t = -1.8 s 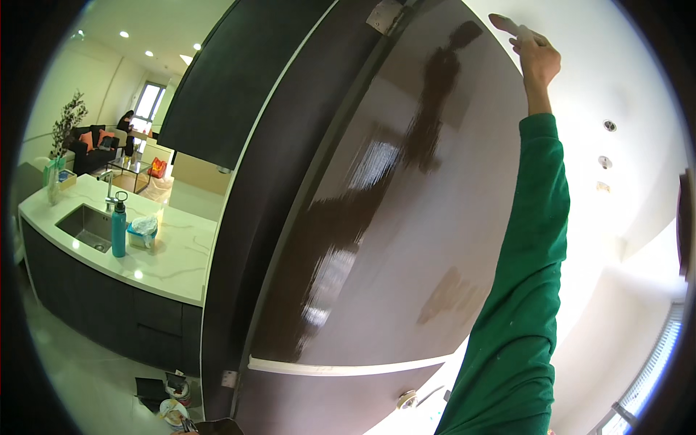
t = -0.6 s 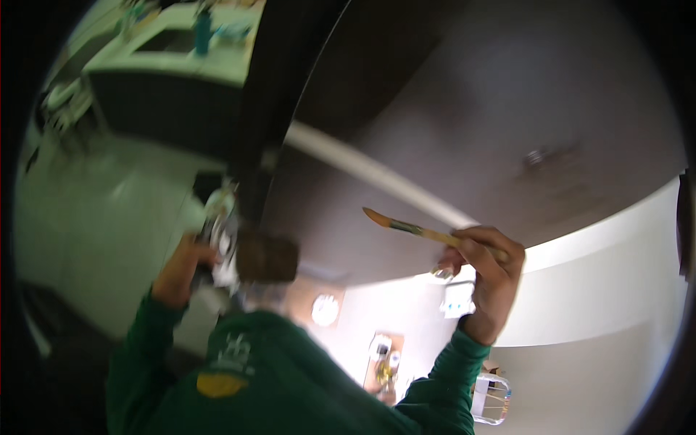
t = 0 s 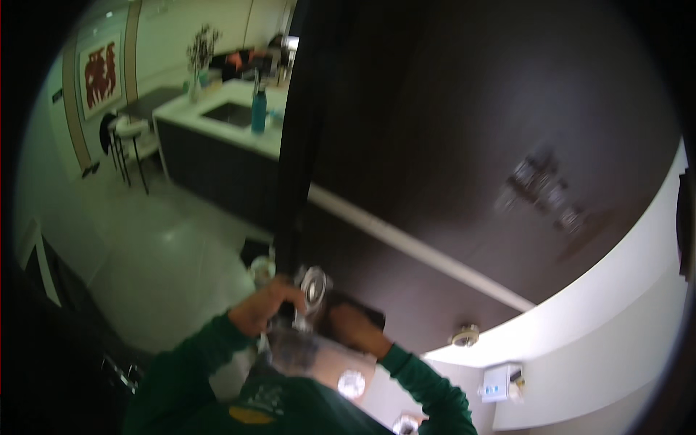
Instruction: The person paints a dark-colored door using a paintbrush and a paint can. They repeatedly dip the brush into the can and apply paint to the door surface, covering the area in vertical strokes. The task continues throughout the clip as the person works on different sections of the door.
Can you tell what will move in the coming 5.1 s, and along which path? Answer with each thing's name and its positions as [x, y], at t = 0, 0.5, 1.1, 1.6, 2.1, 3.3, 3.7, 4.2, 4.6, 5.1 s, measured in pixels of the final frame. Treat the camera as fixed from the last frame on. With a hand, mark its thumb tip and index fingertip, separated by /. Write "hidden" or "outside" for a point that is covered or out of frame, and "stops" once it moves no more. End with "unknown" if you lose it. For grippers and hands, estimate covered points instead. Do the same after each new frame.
wooden paintbrush with orange bristles: [384, 317] [379, 342] [396, 343] [443, 287] [464, 131] [414, 211] [487, 121] [549, 63] [466, 180] [408, 254]
cut-open rectangular metal paint can: [328, 309] [323, 317] [319, 310] [319, 304] [308, 305] [304, 299] stops
left hand: [295, 316]/[300, 309] [294, 299]/[299, 295] [281, 308]/[286, 304] [289, 293]/[297, 285] [286, 293]/[291, 287] stops
right hand: [333, 326]/[335, 325] [390, 344]/[386, 337] [413, 352]/[411, 342] [457, 323]/[464, 307] [464, 159]/[477, 146] [427, 216]/[428, 220] [514, 116]/[512, 122] [565, 73]/[574, 76] [468, 205]/[478, 195] [418, 260]/[421, 261]

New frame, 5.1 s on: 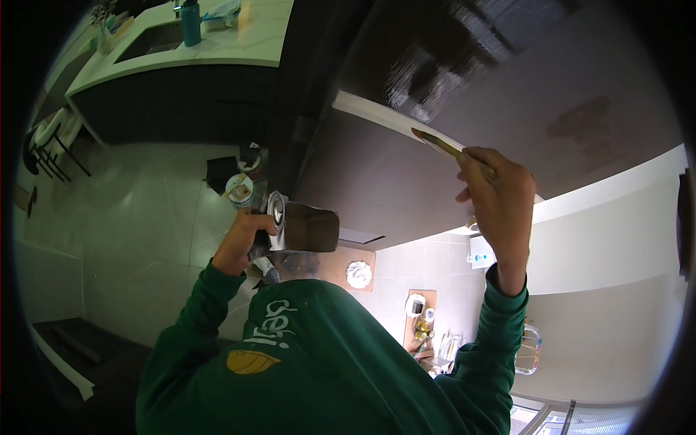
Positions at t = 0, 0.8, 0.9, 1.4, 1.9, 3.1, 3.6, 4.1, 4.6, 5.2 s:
wooden paintbrush with orange bristles: [448, 148] [444, 109] [460, 92] [594, 5] hidden hidden hidden [499, 114] [380, 245] [403, 256]
cut-open rectangular metal paint can: [298, 227] [297, 228] [296, 227] [296, 229] [298, 231] [303, 227] [297, 227] [304, 226] [328, 236] [367, 265]
left hand: [272, 226]/[274, 216] [273, 227]/[276, 219] [270, 227]/[273, 220] [268, 229]/[273, 215] [269, 230]/[273, 216] [273, 236]/[272, 217] [272, 240]/[268, 216] [267, 225]/[272, 209] [295, 236]/[296, 240] [343, 271]/[347, 241]
right hand: [469, 159]/[465, 157] [459, 115]/[458, 116] [480, 100]/[477, 100] unknown

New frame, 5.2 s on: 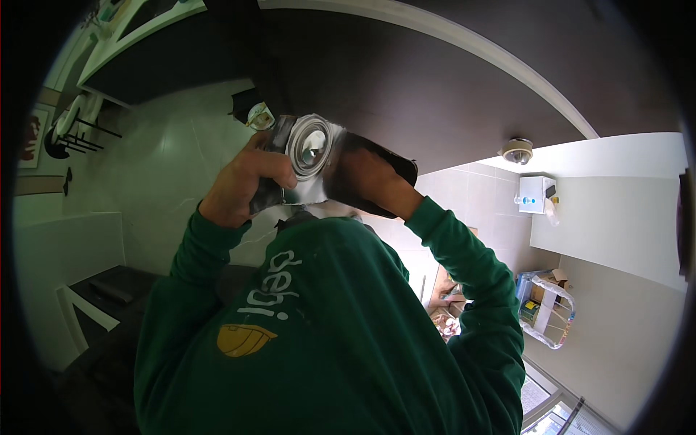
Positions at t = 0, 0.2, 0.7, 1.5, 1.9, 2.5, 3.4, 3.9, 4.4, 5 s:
wooden paintbrush with orange bristles: [386, 159] [396, 164] [420, 176] [460, 173] [449, 158] [438, 164] hidden hidden hidden hidden
cut-open rectangular metal paint can: [326, 165] [341, 174] [369, 179] [362, 170] [353, 164] [356, 145] [329, 141] [293, 145] [294, 127] [293, 128]
left hand: [289, 171]/[305, 139] [304, 183]/[318, 150] [330, 193]/[336, 180] [294, 172]/[307, 176] [293, 177]/[293, 174] [300, 175]/[290, 152] [287, 160]/[281, 146] [250, 141]/[257, 158] [254, 136]/[258, 154] [257, 136]/[261, 155]
right hand: [345, 171]/[346, 172] [347, 177]/[354, 174] [438, 178]/[429, 172] [487, 180]/[481, 171] [474, 176]/[472, 160] [458, 179]/[453, 171] unknown

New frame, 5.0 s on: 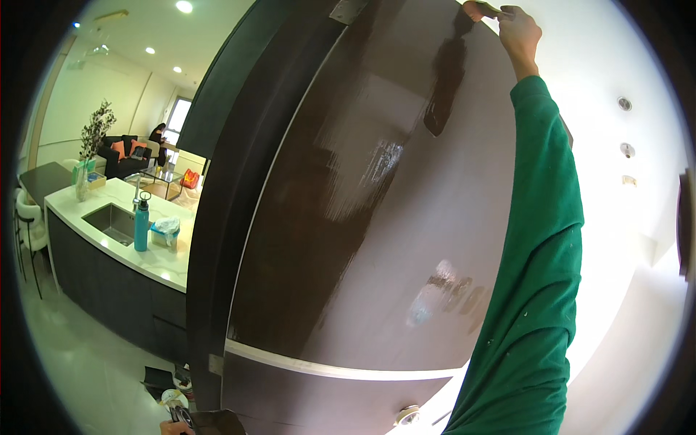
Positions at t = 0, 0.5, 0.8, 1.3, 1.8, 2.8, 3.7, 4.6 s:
wooden paintbrush with orange bristles: [489, 11] [491, 16] [477, 78] [477, 156] [483, 110] [516, 22] [497, 42] [485, 171]
cut-open rectangular metal paint can: [214, 424] [213, 433] outside outside outside [226, 431] outside outside
left hand: [184, 421]/outside [186, 431]/outside outside outside outside [196, 429]/outside outside outside
right hand: [507, 14]/[506, 7] [506, 24]/[504, 16] [499, 85]/[494, 73] [517, 144]/[510, 137] [507, 98]/[502, 94] [524, 28]/[523, 19] [512, 51]/[506, 41] [521, 161]/[513, 152]

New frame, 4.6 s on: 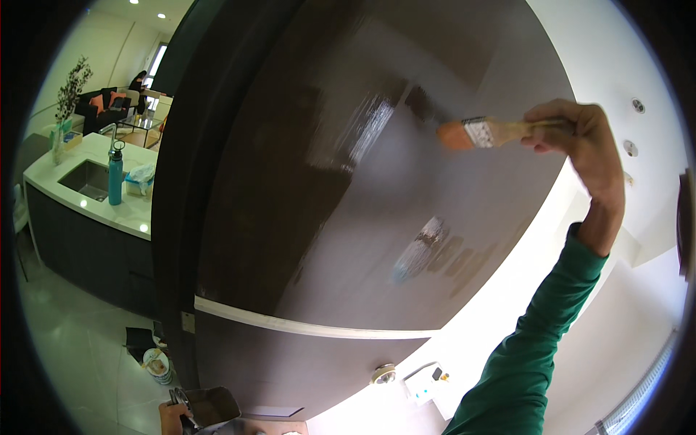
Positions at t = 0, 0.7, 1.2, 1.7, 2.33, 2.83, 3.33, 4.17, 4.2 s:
wooden paintbrush with orange bristles: [496, 132] [502, 63] [526, 6] outside [438, 112] [476, 100] [478, 43] [498, 9] [495, 17]
left hand: [184, 405]/[189, 418] [182, 400]/[189, 415] [181, 400]/[187, 415] [177, 400]/[185, 418] [183, 417]/[178, 415] [185, 412]/[183, 415] [178, 410]/[181, 416] [178, 419]/[175, 419] [178, 421]/[175, 421]
right hand: [538, 132]/[529, 120] [536, 58]/[527, 50] [550, 8]/[547, 3] outside [478, 133]/[467, 119] [521, 91]/[510, 79] [512, 35]/[505, 28] [525, 20]/[519, 9] [518, 27]/[512, 17]

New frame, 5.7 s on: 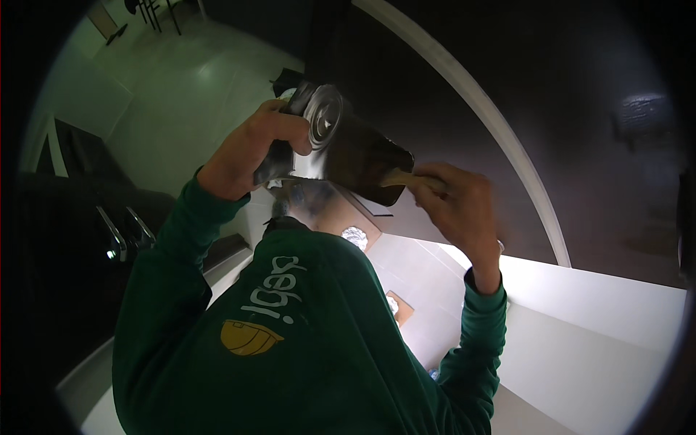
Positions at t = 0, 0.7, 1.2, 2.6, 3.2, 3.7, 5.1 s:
wooden paintbrush with orange bristles: [402, 178] [399, 174] [441, 206] hidden hidden hidden hidden
cut-open rectangular metal paint can: [337, 147] [354, 143] [366, 152] [377, 159] [340, 138] [330, 124] [304, 123]
left hand: [289, 161]/[297, 145] [318, 158]/[329, 141] [324, 119]/[330, 123] [310, 160]/[328, 140] [304, 123]/[309, 115] [293, 113]/[297, 109] [275, 111]/[268, 125]
right hand: [417, 188]/[419, 172] [412, 179]/[412, 167] [465, 226]/[466, 212] unknown

